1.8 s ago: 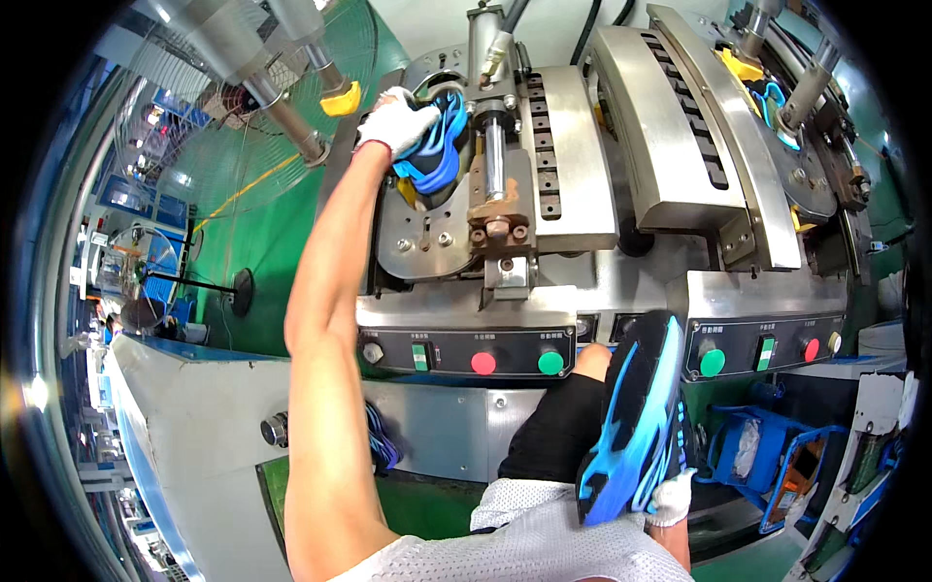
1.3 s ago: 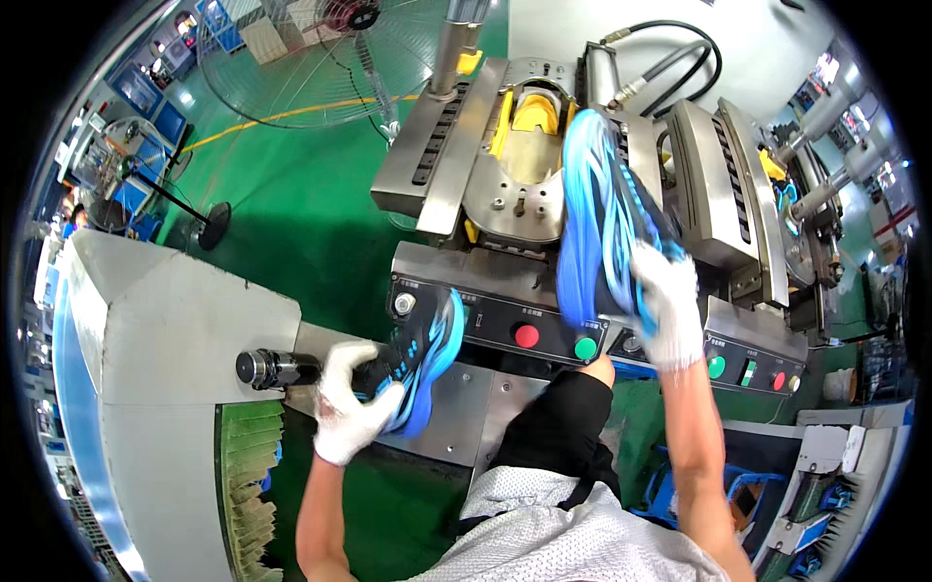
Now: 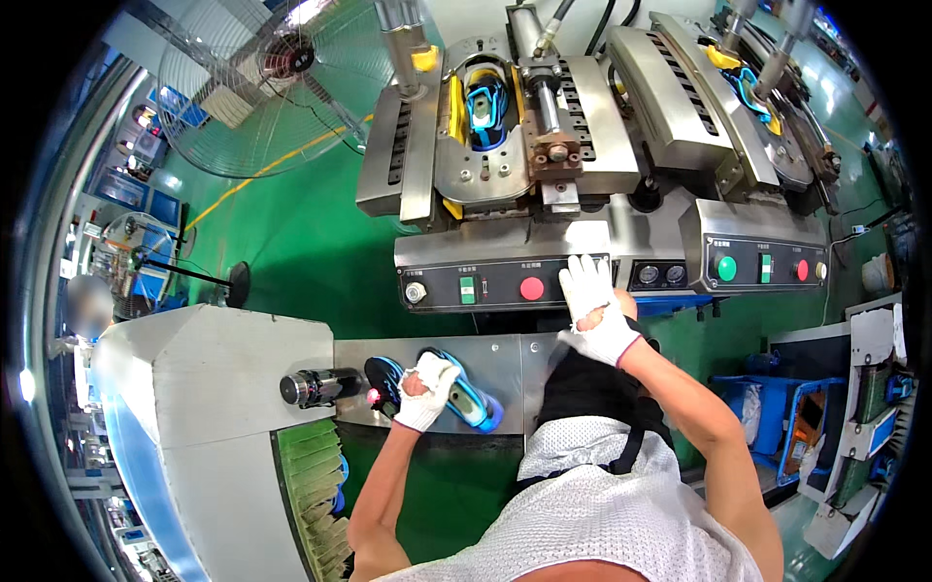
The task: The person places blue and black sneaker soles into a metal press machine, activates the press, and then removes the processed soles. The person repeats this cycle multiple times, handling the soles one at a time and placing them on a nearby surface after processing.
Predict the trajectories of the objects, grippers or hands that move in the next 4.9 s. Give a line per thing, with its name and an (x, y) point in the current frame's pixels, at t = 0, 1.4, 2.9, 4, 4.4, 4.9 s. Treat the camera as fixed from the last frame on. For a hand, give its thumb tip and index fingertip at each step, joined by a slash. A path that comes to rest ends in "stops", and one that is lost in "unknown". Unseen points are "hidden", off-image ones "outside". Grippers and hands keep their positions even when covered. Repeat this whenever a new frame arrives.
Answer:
blue and black sneaker: (460, 390) (897, 388) stops
blue and black sneaker: (748, 93) (748, 93) (748, 93) (730, 127) (827, 173) (627, 350)
blue and black sneaker: (341, 483) (341, 483) (439, 486) (712, 399) (789, 322) (743, 117)
left hand: (458, 375)/(452, 375) (635, 403)/(634, 376) (423, 489)/(418, 488) (736, 102)/(729, 90) (786, 141)/(793, 129) (607, 394)/(633, 376)
right hand: (567, 328)/(567, 274) (871, 380)/(881, 386) (587, 407)/(583, 358) (696, 438)/(703, 441) (759, 367)/(765, 364) (736, 116)/(751, 120)

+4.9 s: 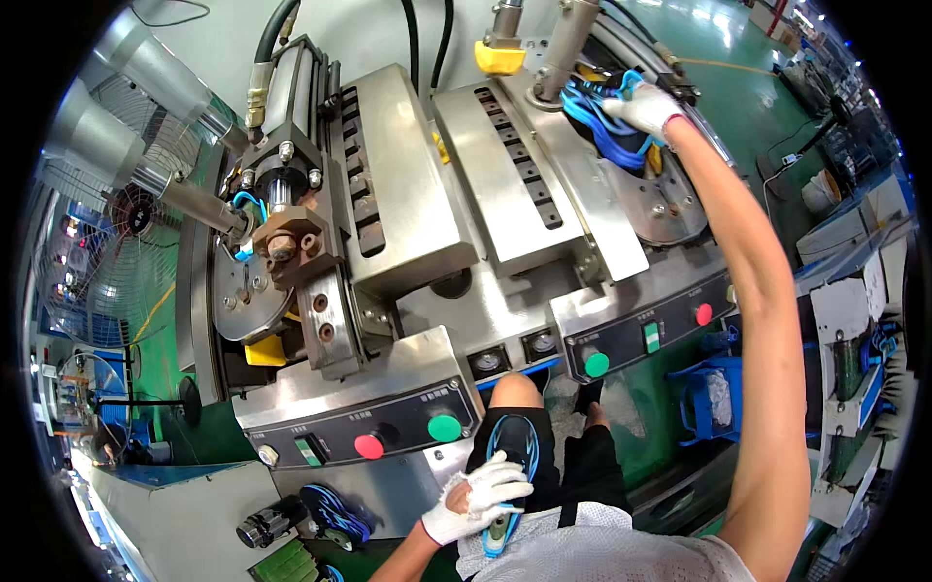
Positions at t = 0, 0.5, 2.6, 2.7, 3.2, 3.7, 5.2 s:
blue and black sneaker: (249, 221) (249, 221) hidden hidden hidden hidden (291, 488)
blue and black sneaker: (508, 477) (504, 479) hidden hidden hidden (865, 452) (865, 452)
blue and black sneaker: (609, 119) (584, 99) stops
blue and black sneaker: outside outside outside outside (342, 581) (421, 571) (458, 384)
left hand: (510, 507)/(532, 486) (521, 504)/(530, 477) (518, 502)/(515, 495) (463, 517)/(460, 512) outside outside/(402, 575) (295, 507)/(262, 489)
right hand: (604, 112)/(626, 106) (585, 183)/(599, 145) (736, 413)/(749, 398) (686, 413)/(694, 391) (610, 386)/(605, 352) (512, 490)/(498, 459) (494, 421)/(495, 413)

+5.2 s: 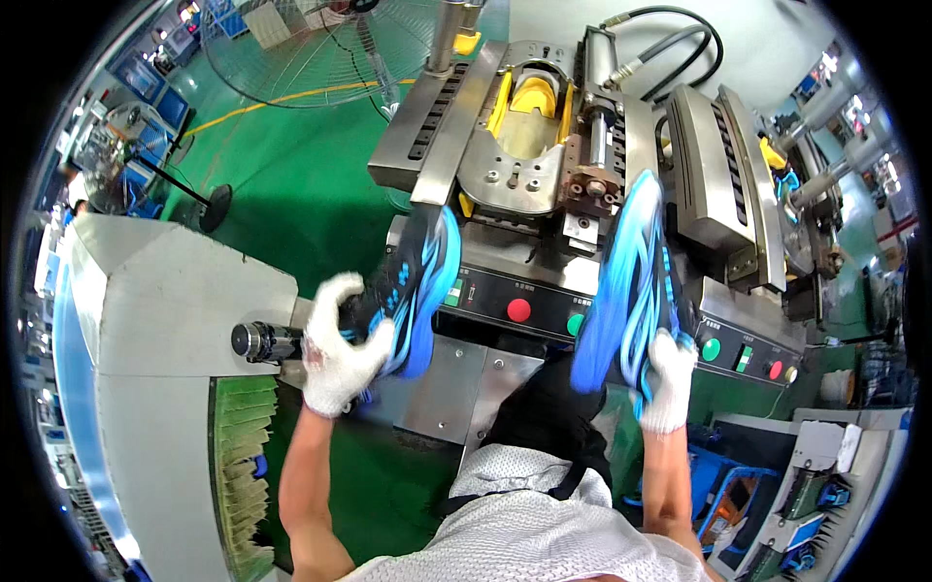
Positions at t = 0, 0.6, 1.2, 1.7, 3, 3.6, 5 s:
blue and black sneaker: (411, 295) (427, 389) (404, 370) (443, 389) (830, 489) stops
blue and black sneaker: (635, 291) (548, 119) (529, 95) stops
blue and black sneaker: (259, 466) (259, 466) (259, 466) (259, 466) (259, 466) (259, 466) (404, 404)
left hand: (382, 321)/(360, 282) (419, 413)/(404, 392) (412, 398)/(388, 371) (453, 377)/(447, 371) (595, 451)/(599, 426) (316, 478)/(314, 470) (434, 437)/(439, 426)
right hand: (654, 327)/(653, 324) (538, 102)/(554, 95) (487, 266)/(511, 199) (511, 450)/(536, 374) (782, 470)/(777, 471) (619, 387)/(627, 351) (445, 449)/(450, 434)

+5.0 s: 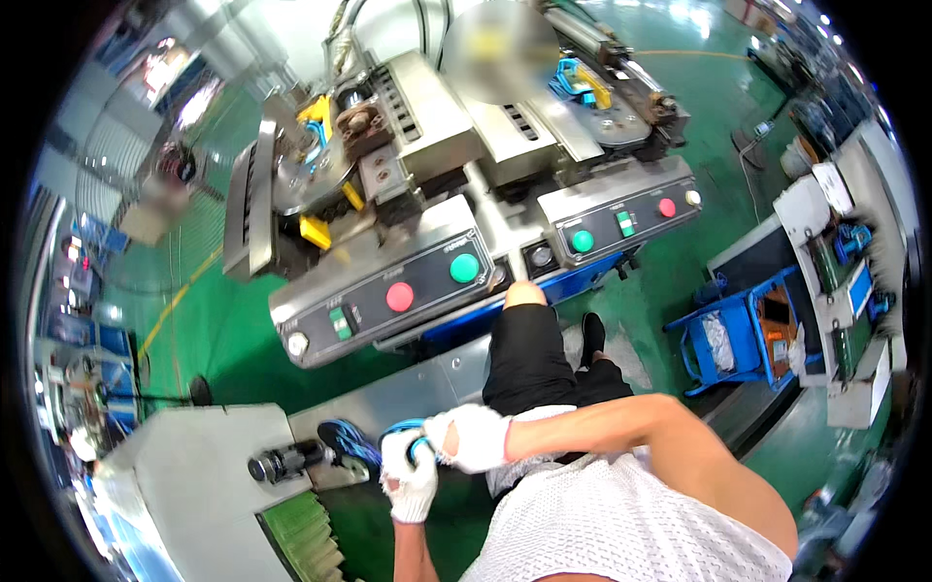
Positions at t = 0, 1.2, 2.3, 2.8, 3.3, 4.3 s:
blue and black sneaker: (577, 83) (576, 63) (526, 331) (559, 354) (807, 343) hidden
blue and black sneaker: (408, 441) (673, 294) (568, 58) stops
left hand: (424, 447)/(421, 436) (561, 33)/(553, 22) (525, 375)/(540, 349) (542, 343)/(552, 324) (776, 391)/(810, 361) (568, 378)/(565, 368)
right hand: (445, 453)/(442, 439) (693, 325)/(696, 322) (558, 100)/(577, 81) (575, 285)/(599, 226) (723, 391)/(753, 380) (782, 331)/(792, 325)

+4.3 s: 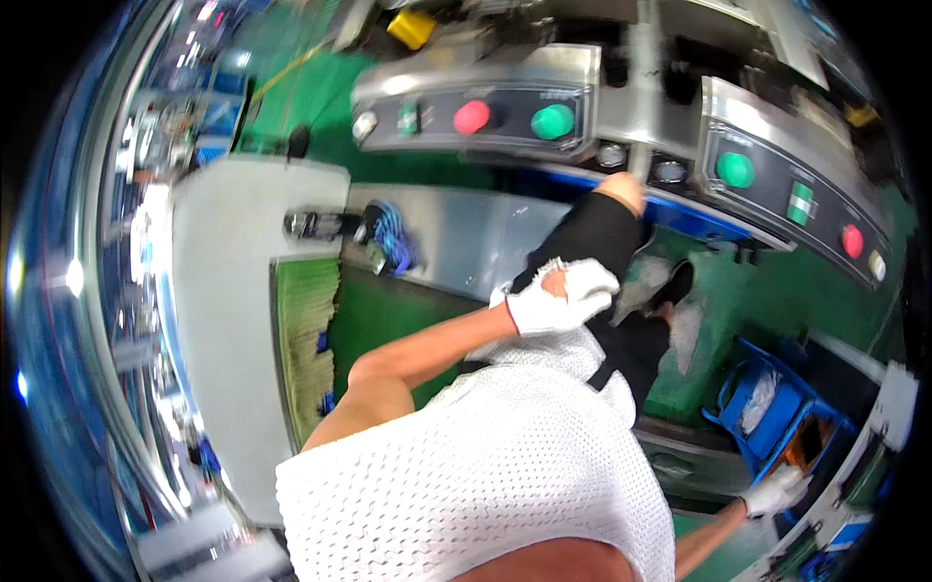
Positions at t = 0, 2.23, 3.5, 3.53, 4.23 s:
blue and black sneaker: outside outside (354, 200) (365, 209) (405, 207)
blue and black sneaker: hidden (447, 202) outside outside outside
left hand: (601, 304)/(607, 292) (413, 180)/(433, 135) (394, 224)/(376, 207) (404, 235)/(387, 219) (446, 246)/(437, 228)
right hand: (796, 468)/(805, 475) (491, 248)/(465, 209) (498, 42)/(510, 16) (448, 7)/outside outside

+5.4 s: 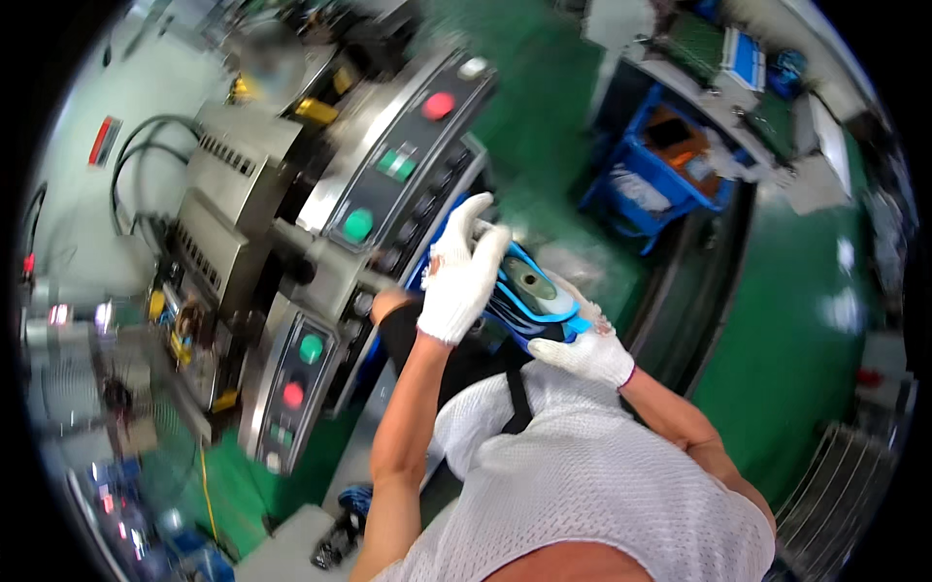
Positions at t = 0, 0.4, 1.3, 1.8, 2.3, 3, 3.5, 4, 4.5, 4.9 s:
blue and black sneaker: (521, 288) (721, 49) hidden hidden hidden (714, 15) stops
blue and black sneaker: (263, 80) (263, 80) (263, 80) (263, 80) (263, 80) (263, 80) (263, 80) (302, 104) (270, 109) (371, 363)
blue and black sneaker: outside outside outside outside outside (379, 516) (405, 323) (495, 176) (485, 156) (320, 73)
left hand: (493, 229)/(482, 198) (544, 287)/(530, 222) (393, 458)/(385, 457) outside outside (406, 509)/(400, 508) (355, 265)/(322, 214) (291, 89)/(279, 86) (241, 118)/(233, 104) (401, 377)/(402, 354)
right hand: (532, 345)/(539, 280) (710, 58)/(720, 55) (488, 258)/(485, 225) (466, 220)/(450, 196) (573, 121)/(561, 109) (423, 470)/(399, 448) (436, 337)/(443, 285) (557, 261)/(567, 259) (521, 193)/(528, 186) (290, 78)/(311, 67)

